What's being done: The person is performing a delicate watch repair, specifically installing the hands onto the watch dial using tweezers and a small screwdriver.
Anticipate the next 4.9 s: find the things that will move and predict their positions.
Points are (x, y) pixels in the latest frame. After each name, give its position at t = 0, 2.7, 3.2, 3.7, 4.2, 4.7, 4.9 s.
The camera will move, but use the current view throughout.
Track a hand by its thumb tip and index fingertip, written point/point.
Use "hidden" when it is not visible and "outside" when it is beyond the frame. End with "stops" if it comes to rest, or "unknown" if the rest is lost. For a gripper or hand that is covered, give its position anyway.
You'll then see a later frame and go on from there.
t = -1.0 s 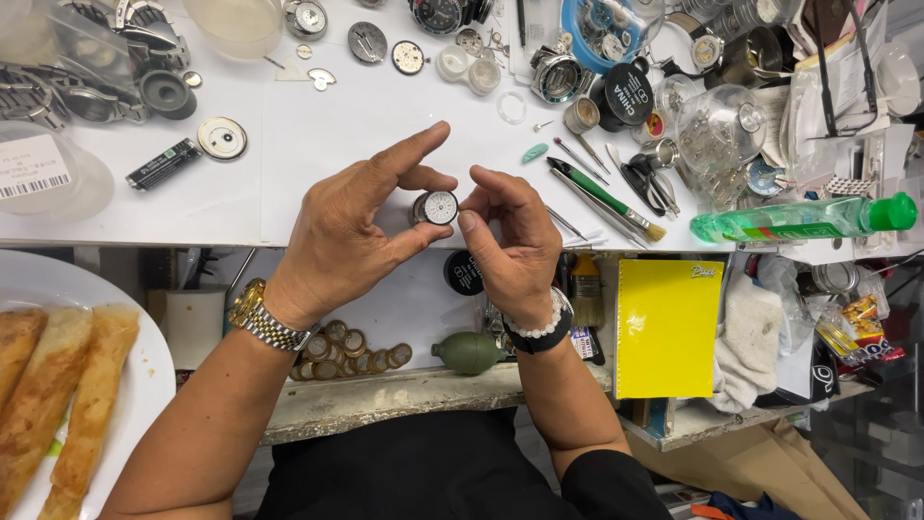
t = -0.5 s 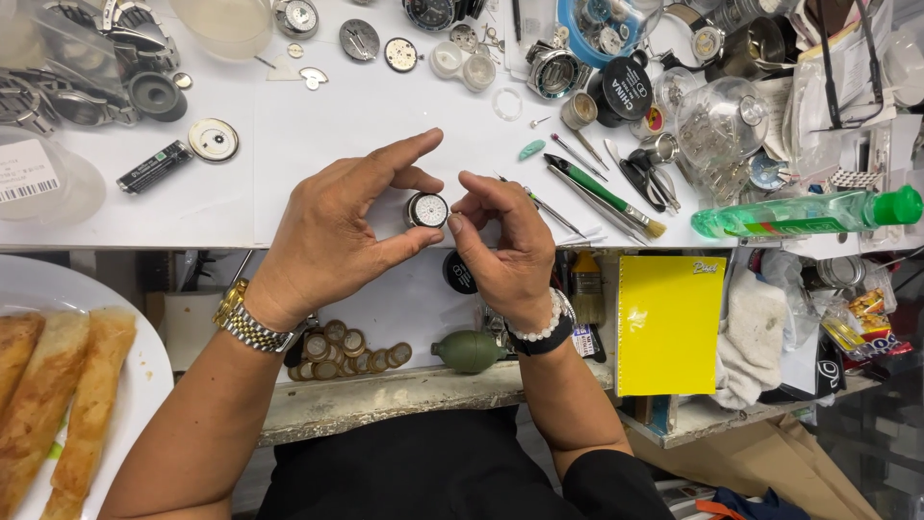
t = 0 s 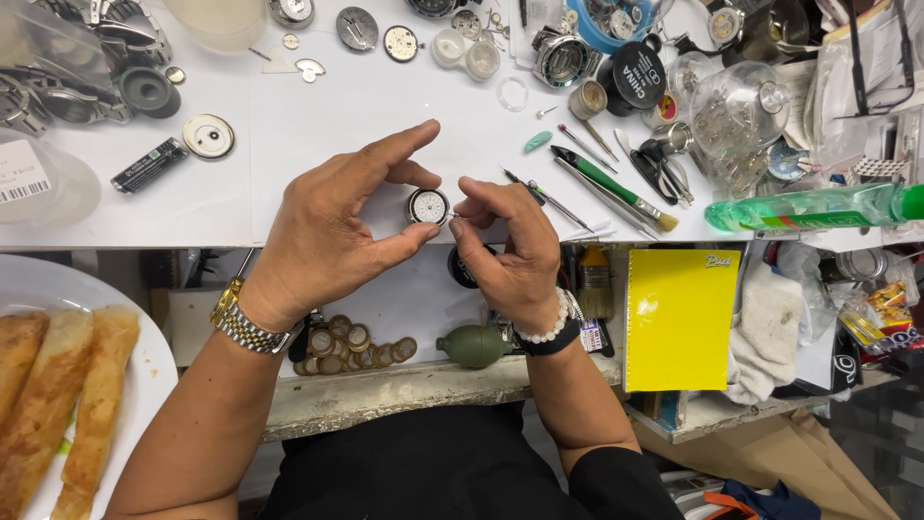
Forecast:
black watch dial: (357, 29) (368, 29) (475, 127) (508, 117) (375, 311) (381, 305) (404, 312)
left hand: (433, 228)/(429, 131) (347, 55)/outside (440, 98)/(538, 64) (478, 123)/(541, 28) (354, 315)/(372, 275) (363, 307)/(380, 272) (381, 306)/(409, 277)
right hand: (458, 218)/(465, 184) (651, 485)/(657, 467) (537, 335)/(540, 319) (537, 330)/(540, 314) (513, 310)/(518, 284) (474, 373)/(474, 323) (463, 368)/(455, 325)

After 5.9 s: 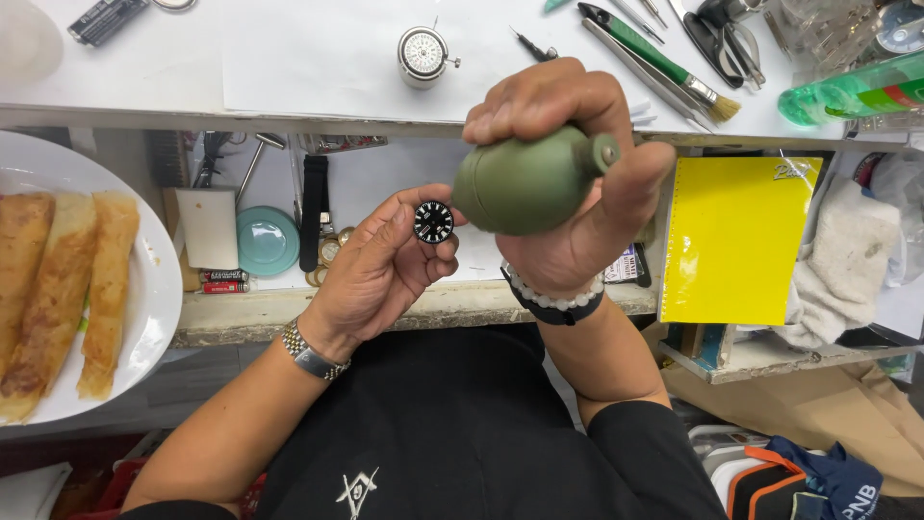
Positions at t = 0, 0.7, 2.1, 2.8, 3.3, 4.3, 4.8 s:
black watch dial: (432, 221) (443, 226) (407, 198) (370, 123) (329, 58) (342, 80) (342, 86)
green rubber air blower: (527, 182) (507, 208) (469, 263) (465, 255) stops
teal cleaning putty: (554, 4) (554, 4) (554, 4) (554, 4) (590, 21) (447, 85) (381, 115)
left hand: (409, 206)/(449, 191) (462, 231)/(434, 145) (392, 218)/(397, 170) (385, 160)/(332, 67) (347, 94)/outside (350, 111)/outside (349, 119)/outside
right hand: (671, 161)/(531, 142) (618, 154)/(518, 186) (444, 269)/(464, 260) (589, 64)/(595, 45) (578, 6)/outside (415, 129)/(421, 103) (384, 110)/(378, 85)

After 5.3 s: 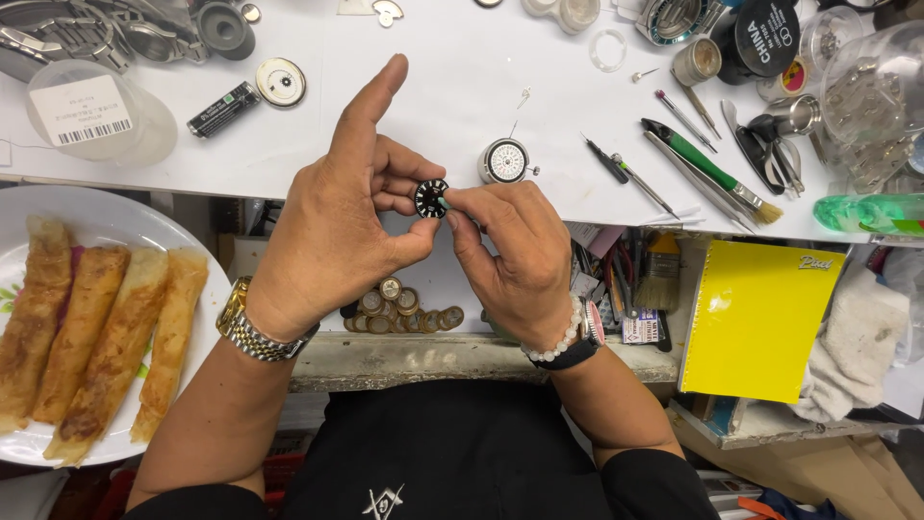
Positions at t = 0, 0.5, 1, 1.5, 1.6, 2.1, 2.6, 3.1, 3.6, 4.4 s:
teal cleaning putty: (445, 202) (457, 207) (441, 201) (470, 211) (474, 209) (465, 207) (442, 198) (442, 197) (441, 198) (481, 212)
right hand: (458, 208)/(453, 194) (470, 214)/(466, 199) (456, 202)/(450, 196) (482, 217)/(479, 207) (485, 219)/(483, 208) (476, 215)/(478, 202) (459, 208)/(452, 197) (459, 206)/(450, 195) (462, 206)/(452, 198) (493, 221)/(493, 210)

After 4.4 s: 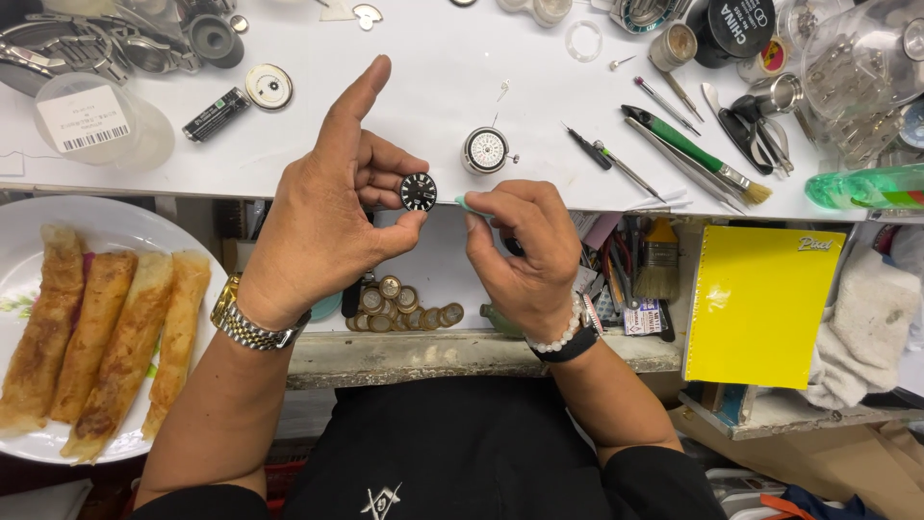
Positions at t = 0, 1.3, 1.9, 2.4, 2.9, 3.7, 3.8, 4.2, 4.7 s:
black watch dial: (417, 192) (490, 150) stops
teal cleaning putty: (462, 201) (580, 152) hidden hidden hidden hidden hidden hidden hidden
left hand: (420, 218)/(380, 63) (491, 177)/(443, 30) (492, 177)/(457, 32) (492, 175)/(460, 34) (492, 172)/(463, 36) (490, 175)/(461, 41) (489, 176)/(460, 47) (491, 176)/(464, 49) (489, 181)/(458, 43)
right hand: (476, 210)/(472, 198) (579, 160)/(596, 140) (517, 165)/(527, 146) (517, 161)/(526, 144) (516, 160)/(526, 144) (517, 160)/(525, 144) (517, 160)/(524, 145) (517, 160)/(525, 144) (520, 166)/(534, 143)

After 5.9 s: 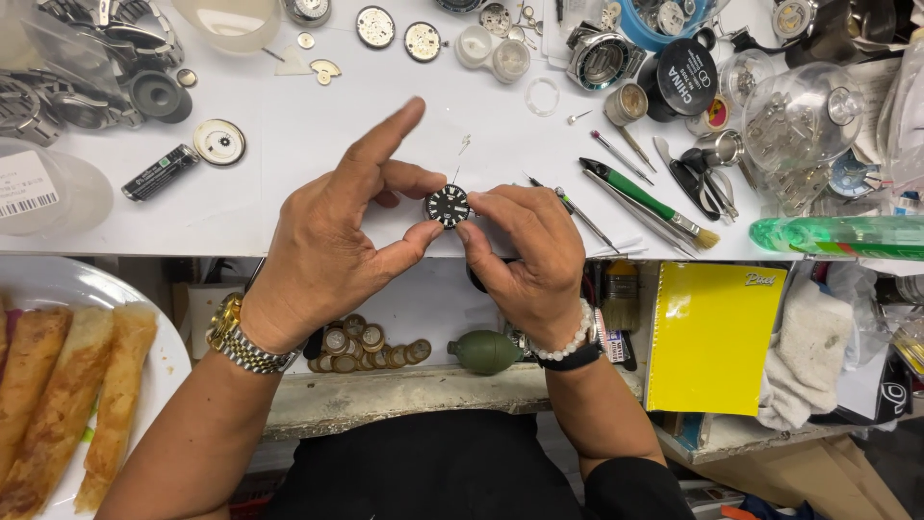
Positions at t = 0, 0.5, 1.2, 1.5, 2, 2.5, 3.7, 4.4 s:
teal cleaning putty: hidden hidden (523, 228) (516, 232) hidden hidden (527, 200) hidden
left hand: (438, 226)/(411, 112) (438, 227)/(420, 116) outside outside (466, 268)/(449, 186) (447, 236)/(427, 125) (447, 232)/(432, 120) (438, 230)/(424, 112)
right hand: (464, 223)/(477, 198) (464, 222)/(477, 198) (550, 190)/(545, 174) (538, 210)/(537, 195) (521, 228)/(527, 199) (529, 219)/(529, 197) (527, 207)/(516, 173) (465, 204)/(447, 191)

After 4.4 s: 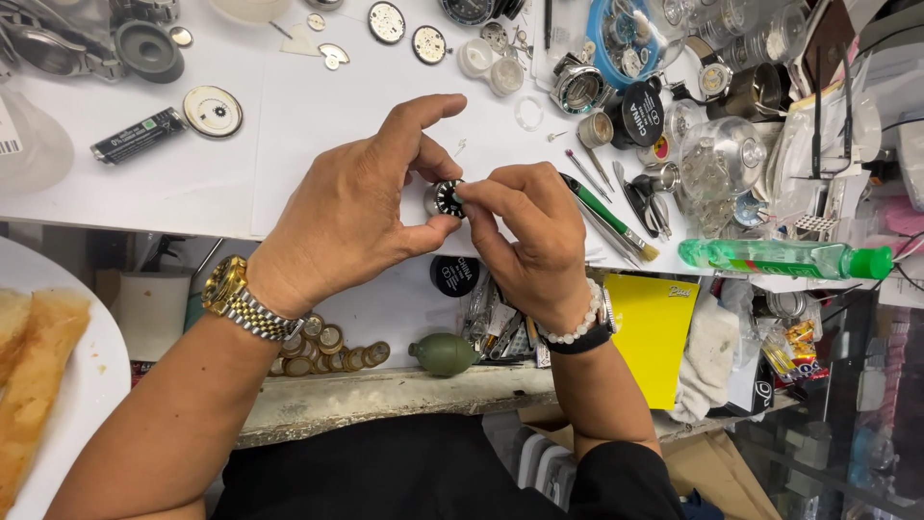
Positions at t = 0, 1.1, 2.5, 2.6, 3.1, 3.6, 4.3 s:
teal cleaning putty: hidden (524, 205) (455, 205) (451, 201) hidden hidden (448, 201)
right hand: (477, 201)/(466, 186) (517, 213)/(514, 189) (469, 209)/(458, 196) (465, 208)/(454, 193) (465, 210)/(453, 201) (466, 208)/(449, 199) (461, 207)/(454, 194)

